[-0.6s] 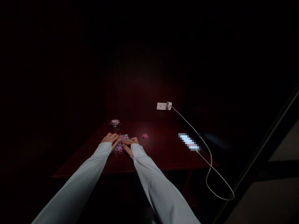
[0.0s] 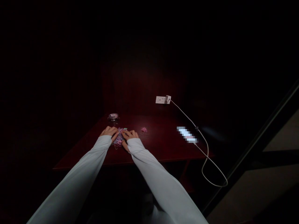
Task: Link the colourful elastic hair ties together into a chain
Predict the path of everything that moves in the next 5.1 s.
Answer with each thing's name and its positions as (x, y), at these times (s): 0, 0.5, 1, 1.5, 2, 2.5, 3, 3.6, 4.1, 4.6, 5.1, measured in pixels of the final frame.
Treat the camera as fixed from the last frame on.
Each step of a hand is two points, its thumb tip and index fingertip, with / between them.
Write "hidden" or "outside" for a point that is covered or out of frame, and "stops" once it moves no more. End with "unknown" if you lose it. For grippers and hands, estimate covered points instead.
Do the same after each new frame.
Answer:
pink hair tie: (122, 133) (127, 132) (139, 128) (146, 130) (145, 130) (145, 130) (144, 129) hidden hidden hidden hidden
left hand: (118, 132)/(118, 134) (118, 132)/(118, 134) (117, 132)/(116, 134) (116, 132)/(116, 134) (116, 132)/(116, 134) (116, 132)/(116, 134) (115, 133)/(115, 135) (107, 128)/(107, 130) (111, 132)/(112, 132) (115, 135)/(114, 135) (116, 135)/(114, 132)
right hand: (122, 141)/(119, 133) (126, 138)/(125, 131) (139, 134)/(139, 129) (150, 130)/(147, 131) (148, 130)/(147, 132) (146, 130)/(146, 133) (143, 132)/(143, 133) (123, 138)/(122, 132) (121, 139)/(119, 136) (121, 140)/(118, 138) (124, 138)/(122, 132)

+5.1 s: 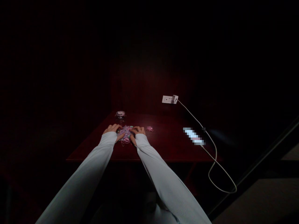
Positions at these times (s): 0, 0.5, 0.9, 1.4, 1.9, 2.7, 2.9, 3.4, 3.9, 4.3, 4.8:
left hand: (123, 133)/(121, 130) (123, 132)/(123, 130) (120, 127)/(120, 127) (120, 129)/(121, 128) (120, 130)/(122, 128) (120, 131)/(122, 129) (121, 132)/(124, 129) (122, 132)/(123, 130) (122, 131)/(122, 131) stops
right hand: (130, 135)/(128, 130) (131, 135)/(129, 130) (129, 137)/(126, 132) (124, 141)/(121, 137) (126, 138)/(124, 133) (129, 135)/(127, 132) (130, 134)/(127, 134) (129, 134)/(126, 135) (129, 135)/(127, 135) (126, 137)/(123, 135) (125, 139)/(122, 132)

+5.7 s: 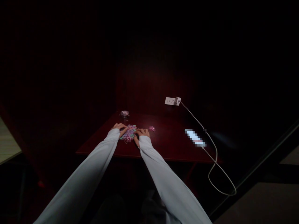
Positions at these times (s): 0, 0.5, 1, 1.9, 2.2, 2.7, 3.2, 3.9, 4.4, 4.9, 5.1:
left hand: (126, 128)/(127, 129) (118, 123)/(118, 127) (116, 123)/(118, 127) (120, 124)/(121, 128) (120, 124)/(121, 129) (121, 124)/(122, 128) (122, 125)/(122, 128) (130, 133)/(129, 129) (129, 133)/(132, 129) (127, 128)/(130, 128) (128, 128)/(131, 127)
right hand: (134, 136)/(132, 134) (140, 132)/(137, 131) (142, 132)/(138, 131) (143, 133)/(137, 132) (141, 132)/(137, 131) (142, 132)/(136, 131) (143, 133)/(136, 132) (142, 133)/(136, 131) stops

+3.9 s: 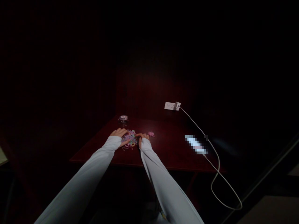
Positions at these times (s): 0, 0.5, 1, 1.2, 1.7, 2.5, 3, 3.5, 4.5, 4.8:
left hand: (128, 139)/(128, 135) (127, 138)/(130, 134) (126, 133)/(129, 133) (126, 133)/(129, 133) (126, 133)/(129, 133) (122, 131)/(125, 131) (119, 128)/(120, 129) (121, 129)/(122, 131) (122, 129)/(126, 129) (111, 126)/(117, 127)
right hand: (140, 139)/(135, 137) (141, 139)/(135, 137) (139, 138)/(133, 138) (139, 137)/(133, 138) (139, 137)/(134, 137) (132, 142)/(128, 141) (122, 147)/(120, 144) (130, 140)/(131, 134) (133, 136)/(131, 136) (132, 133)/(131, 130)

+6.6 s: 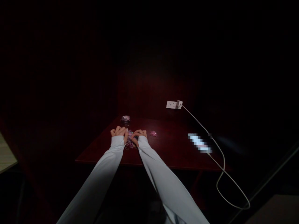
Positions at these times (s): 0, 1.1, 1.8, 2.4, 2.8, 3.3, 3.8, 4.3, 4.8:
left hand: (128, 129)/(128, 134) (117, 125)/(122, 132) (119, 126)/(123, 133) (122, 126)/(125, 134) (130, 131)/(130, 132) (131, 132)/(131, 134) (130, 131)/(130, 134) (132, 132)/(132, 134) (133, 132)/(133, 134)
right hand: (129, 136)/(131, 137) (134, 133)/(133, 136) (131, 141)/(129, 138) (131, 141)/(129, 139) (132, 138)/(130, 137) (132, 136)/(131, 137) (135, 131)/(133, 134) stops

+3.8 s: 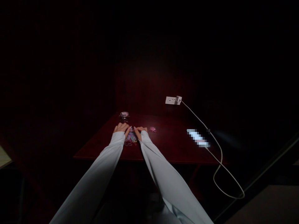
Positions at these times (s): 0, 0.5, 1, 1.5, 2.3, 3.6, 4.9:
pink hair tie: (133, 128) (133, 129) (134, 129) (135, 128) (134, 129) (152, 130) (151, 130)
left hand: (129, 128)/(129, 131) (131, 129)/(130, 132) (131, 130)/(132, 131) (131, 129)/(132, 130) (130, 128)/(131, 130) (130, 129)/(130, 131) (134, 138)/(133, 129)
right hand: (134, 128)/(132, 132) (134, 129)/(132, 133) (135, 129)/(132, 133) (136, 129)/(134, 133) (137, 127)/(136, 133) (153, 127)/(152, 129) (152, 128)/(150, 128)

